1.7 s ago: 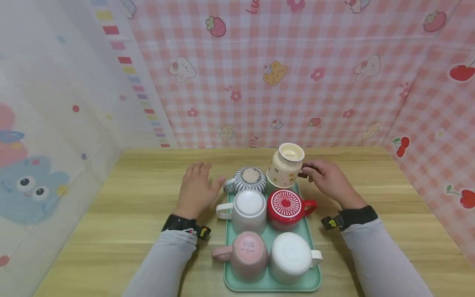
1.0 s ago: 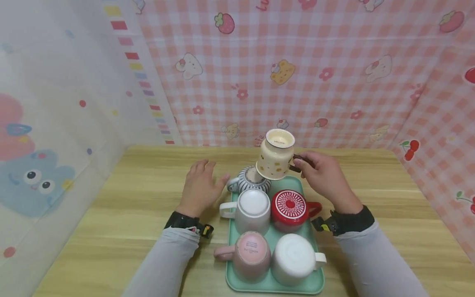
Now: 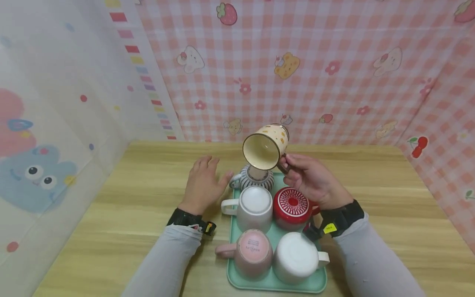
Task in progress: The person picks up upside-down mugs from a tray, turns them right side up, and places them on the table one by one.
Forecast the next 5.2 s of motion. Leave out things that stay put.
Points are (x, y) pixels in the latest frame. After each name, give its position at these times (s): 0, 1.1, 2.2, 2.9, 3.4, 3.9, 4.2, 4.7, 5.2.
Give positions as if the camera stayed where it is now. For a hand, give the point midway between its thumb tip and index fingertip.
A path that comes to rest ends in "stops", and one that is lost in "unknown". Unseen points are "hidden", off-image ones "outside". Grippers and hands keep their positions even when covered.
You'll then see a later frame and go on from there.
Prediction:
cream patterned mug with brown handle: (266, 147) (265, 143) (274, 140) (244, 130) (215, 134) (207, 142) stops
left hand: (224, 165) (263, 168) (272, 163) (243, 150) (216, 147) (208, 151) stops
right hand: (281, 157) (272, 162) (269, 171) (298, 159) (309, 163) (307, 168) stops

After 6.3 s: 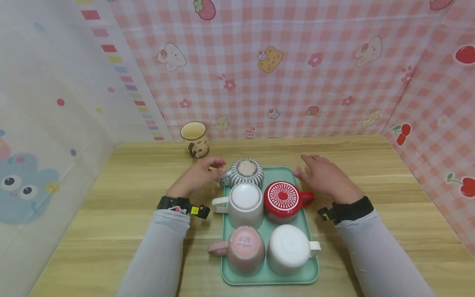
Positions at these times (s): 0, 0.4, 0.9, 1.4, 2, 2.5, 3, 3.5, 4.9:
gray and white striped mug: (246, 174) (250, 174) (251, 174) (250, 173) (248, 170) (248, 154) (257, 133) (262, 130) (269, 135)
left hand: (226, 165) (229, 180) (231, 183) (233, 180) (232, 172) (228, 163) (236, 151) (246, 149) (266, 165)

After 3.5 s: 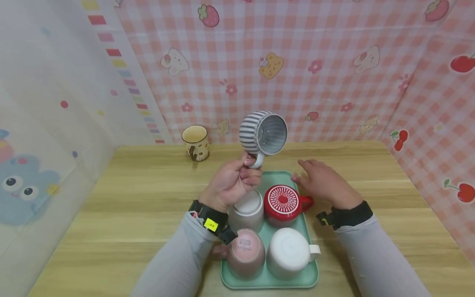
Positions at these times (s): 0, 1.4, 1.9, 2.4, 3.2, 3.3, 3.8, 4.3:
gray and white striped mug: (263, 134) (269, 139) (264, 143) (261, 147) (263, 146) (264, 143) (243, 126) (227, 128)
left hand: (247, 153) (266, 169) (267, 174) (267, 177) (270, 177) (267, 176) (236, 170) (222, 171)
right hand: (291, 169) (273, 171) (271, 173) (271, 175) (275, 168) (275, 167) (253, 142) (231, 131)

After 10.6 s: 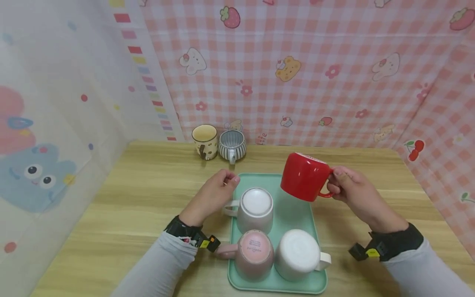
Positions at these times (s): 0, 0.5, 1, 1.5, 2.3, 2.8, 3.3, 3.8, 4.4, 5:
red mug: (305, 177) (301, 148) (299, 137) (296, 138) (287, 134) (298, 131) (295, 135) (290, 132) (271, 126) (265, 135)
left hand: (238, 177) (239, 178) (240, 178) (242, 176) (282, 161) (285, 157) (288, 157) (283, 152) (267, 140) (263, 143)
right hand: (322, 176) (318, 155) (308, 150) (303, 152) (296, 154) (290, 162) (286, 170) (291, 171) (300, 174) (299, 176)

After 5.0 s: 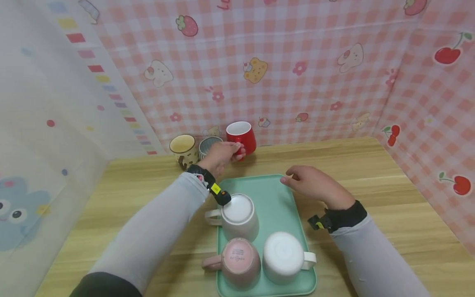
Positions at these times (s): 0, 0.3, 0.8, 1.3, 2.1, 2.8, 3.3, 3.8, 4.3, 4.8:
red mug: (241, 138) (241, 141) (241, 145) stops
left hand: (241, 146) (240, 147) (240, 149) (240, 156) (234, 161) (220, 176) (218, 208) (219, 213) stops

